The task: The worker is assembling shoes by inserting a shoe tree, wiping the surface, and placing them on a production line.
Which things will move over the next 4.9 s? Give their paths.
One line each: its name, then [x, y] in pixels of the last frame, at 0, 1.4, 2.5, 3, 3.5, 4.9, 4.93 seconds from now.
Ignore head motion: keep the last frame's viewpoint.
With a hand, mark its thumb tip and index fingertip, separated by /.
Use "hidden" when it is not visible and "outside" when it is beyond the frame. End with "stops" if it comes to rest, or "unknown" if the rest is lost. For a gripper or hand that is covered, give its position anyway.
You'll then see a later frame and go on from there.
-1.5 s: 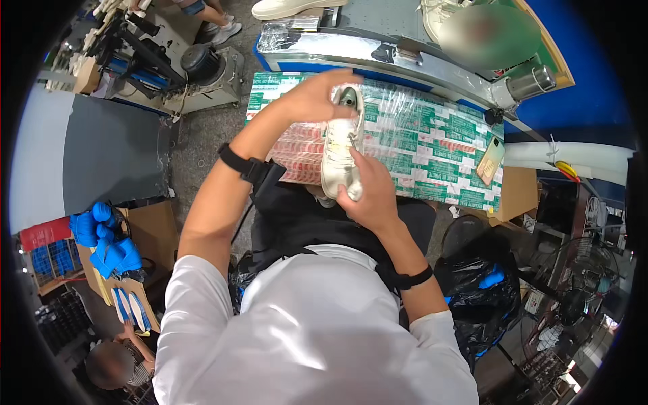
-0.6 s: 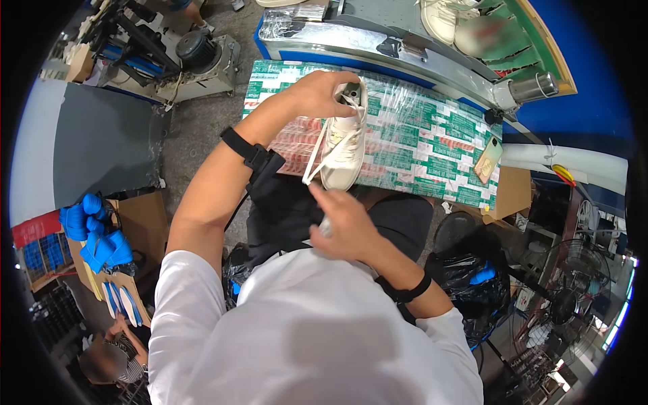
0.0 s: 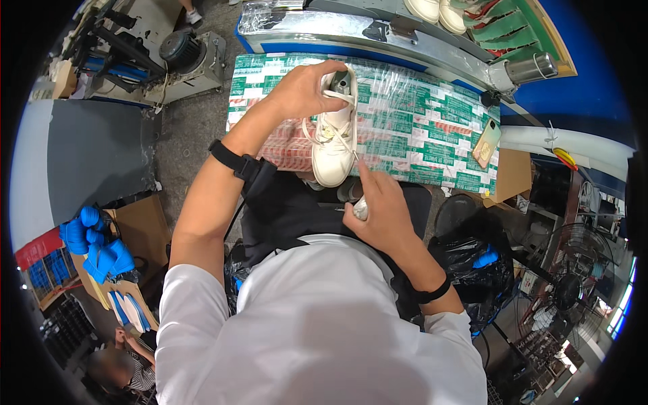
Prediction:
cream sneaker with green last: [335, 130] [337, 121] [340, 124] [309, 114] outside outside outside
cream sneaker with green last: [422, 8] [422, 8] [422, 8] [422, 8] [422, 8] [352, 83] [348, 93]
lace hook with white handle: [360, 208] [322, 168] [389, 162] [411, 154] [407, 160] [410, 157] [411, 156]
left hand: [340, 104]/[343, 69] [348, 105]/[346, 71] [353, 125]/[315, 82] [290, 103]/[289, 105] outside [359, 96]/[323, 64] [358, 108]/[322, 76]
right hand: [349, 208]/[362, 161] [312, 171]/[327, 127] [371, 160]/[395, 123] [406, 147]/[432, 126] [403, 155]/[414, 137] [407, 152]/[414, 137] [408, 152]/[416, 137]

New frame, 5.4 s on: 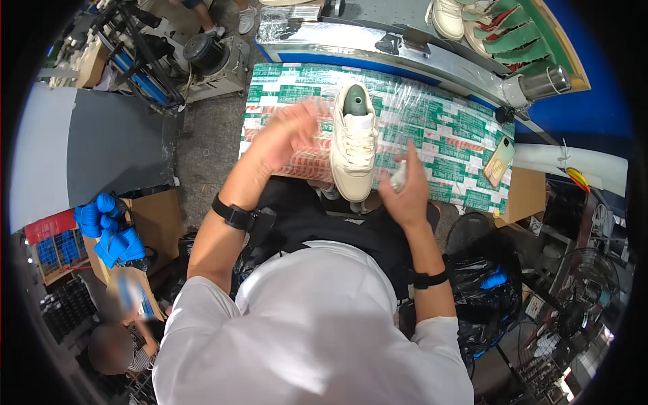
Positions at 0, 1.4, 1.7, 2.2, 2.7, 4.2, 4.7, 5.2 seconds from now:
cream sneaker with green last: [353, 142] [355, 145] [355, 149] [358, 150] [357, 149] outside stops
cream sneaker with green last: [447, 17] [447, 17] [447, 17] [447, 17] [447, 17] [447, 17] outside [344, 131]
lace hook with white handle: [399, 177] [373, 186] [371, 205] [379, 229] [348, 209] [399, 169] [397, 165] [404, 159]
left hand: [312, 115]/[319, 112] [361, 124]/[350, 115] [366, 128]/[357, 118] [370, 129]/[359, 122] [367, 128]/[358, 120] [405, 3]/outside outside [345, 146]/[325, 114]
right hand: [384, 175]/[412, 141] [364, 192]/[380, 151] [362, 203]/[379, 164] [367, 227]/[382, 184] [338, 206]/[357, 165] [395, 164]/[404, 147] [396, 162]/[403, 148] [400, 155]/[410, 141]

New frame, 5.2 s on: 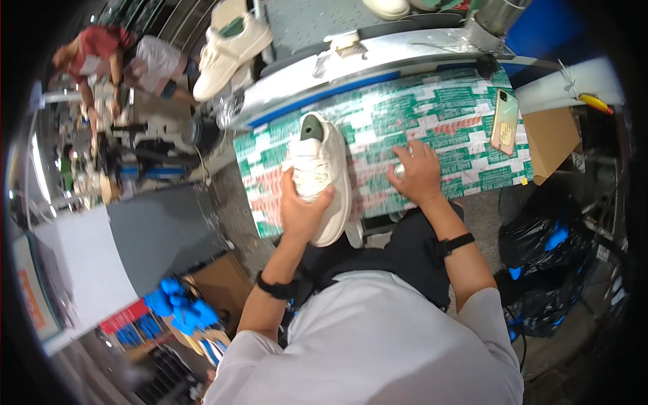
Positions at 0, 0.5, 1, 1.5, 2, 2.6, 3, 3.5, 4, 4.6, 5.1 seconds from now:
cream sneaker with green last: [320, 177] [323, 195] [321, 183] [321, 190] [323, 199] [325, 200] [322, 201] [323, 200] [322, 196] [325, 193] [323, 188]
lace hook with white handle: [399, 169] [359, 239] [324, 232] [331, 228] [348, 230] [363, 247] [357, 241] [361, 237] [337, 243] [375, 239] [405, 180]
left hand: [330, 188]/[301, 167] [289, 183]/[266, 165] [325, 166]/[319, 159] [322, 166]/[317, 164] [320, 168]/[308, 170] [320, 168]/[307, 171] [324, 169]/[312, 169] [322, 171]/[312, 172] [326, 172]/[311, 173] [336, 194]/[319, 184] [323, 191]/[312, 184]
right hand: [394, 166]/[397, 148] [350, 234]/[347, 193] [323, 231]/[311, 193] [323, 237]/[317, 198] [340, 235]/[334, 195] [354, 248]/[351, 207] [352, 238]/[347, 199] [350, 242]/[351, 200] [334, 240]/[327, 201] [363, 243]/[364, 199] [398, 174]/[406, 140]

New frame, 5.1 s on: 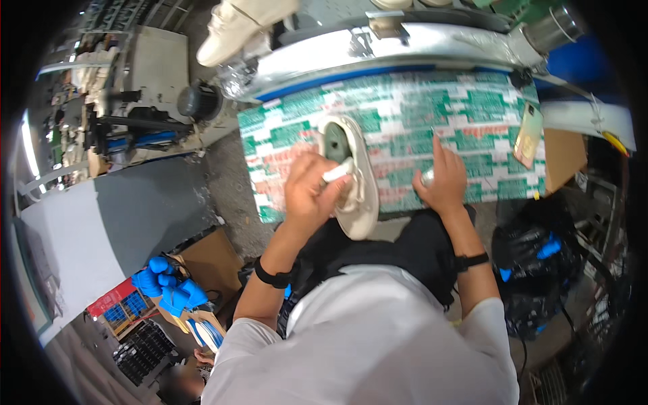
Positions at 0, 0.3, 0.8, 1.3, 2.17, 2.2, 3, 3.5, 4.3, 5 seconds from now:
cream sneaker with green last: [349, 177] [333, 165] [270, 19] [199, 2] outside outside outside outside hidden hidden
cream sneaker with green last: outside outside outside outside outside outside outside outside [358, 155] [361, 159]
lace hook with white handle: [428, 177] [425, 180] [424, 180] [423, 181] [425, 187] [427, 188] [421, 186] [418, 183] [434, 173] [342, 237]
left hand: [347, 180]/[336, 171] [312, 144]/[298, 148] [200, 14]/[190, 31] outside outside outside outside outside [311, 151]/[313, 151] [362, 135]/[354, 104]
right hand: [420, 169]/[436, 136] [420, 173]/[428, 145] [420, 175]/[424, 154] [419, 176]/[423, 158] [420, 182]/[424, 165] [421, 183]/[425, 166] [416, 181]/[420, 164] [414, 178]/[418, 163] [414, 175]/[436, 139] [331, 241]/[325, 200]

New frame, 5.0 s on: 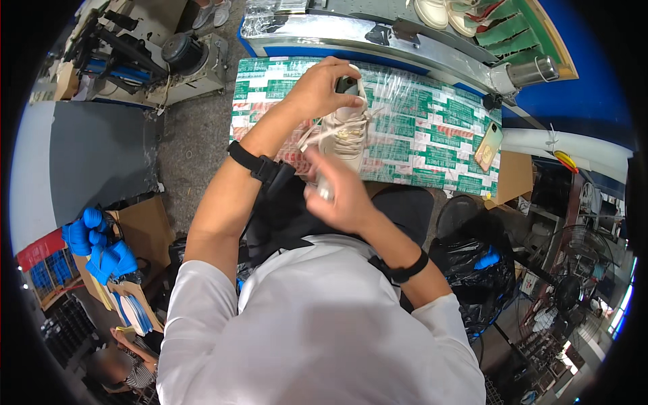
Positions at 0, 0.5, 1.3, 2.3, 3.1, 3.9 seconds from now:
cream sneaker with green last: [346, 127] [342, 129] [344, 125] [337, 130] [295, 77] outside
cream sneaker with green last: [430, 11] [430, 11] [430, 11] [430, 11] [430, 11] outside
lace hook with white handle: [324, 187] [378, 198] [339, 173] [353, 203] [376, 148] [379, 153]
left hand: [358, 102]/[358, 76] [357, 109]/[346, 82] [358, 107]/[335, 99] [345, 110]/[329, 103] [293, 85]/[274, 53] outside
right hand: [312, 190]/[315, 147] [366, 195]/[379, 151] [332, 172]/[345, 129] [337, 205]/[347, 161] [364, 146]/[379, 122] [376, 148]/[382, 130]

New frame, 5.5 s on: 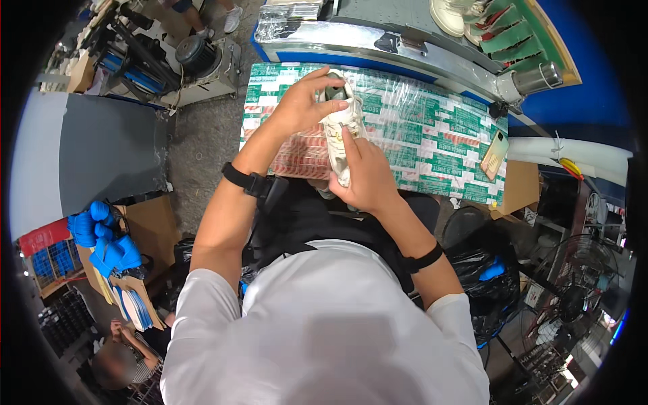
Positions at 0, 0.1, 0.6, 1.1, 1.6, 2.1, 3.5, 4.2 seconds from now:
cream sneaker with green last: [342, 127] [345, 123] [348, 130] [349, 133] [346, 132] [346, 132] [344, 126] [313, 124]
lace hook with white handle: [344, 176] [330, 171] [362, 167] [375, 170] [364, 173] [374, 181] [341, 176] [337, 173]
left hand: [346, 107]/[343, 82] [348, 105]/[343, 82] [359, 111]/[347, 84] [358, 107]/[344, 103] [350, 109]/[332, 108] [348, 107]/[331, 105] [353, 110]/[337, 105] [298, 121]/[288, 110]
right hand: [332, 173]/[344, 128] [321, 172]/[334, 128] [354, 166]/[365, 122] [366, 170]/[379, 131] [354, 171]/[368, 130] [370, 181]/[378, 142] [334, 175]/[341, 133] [325, 173]/[342, 132]

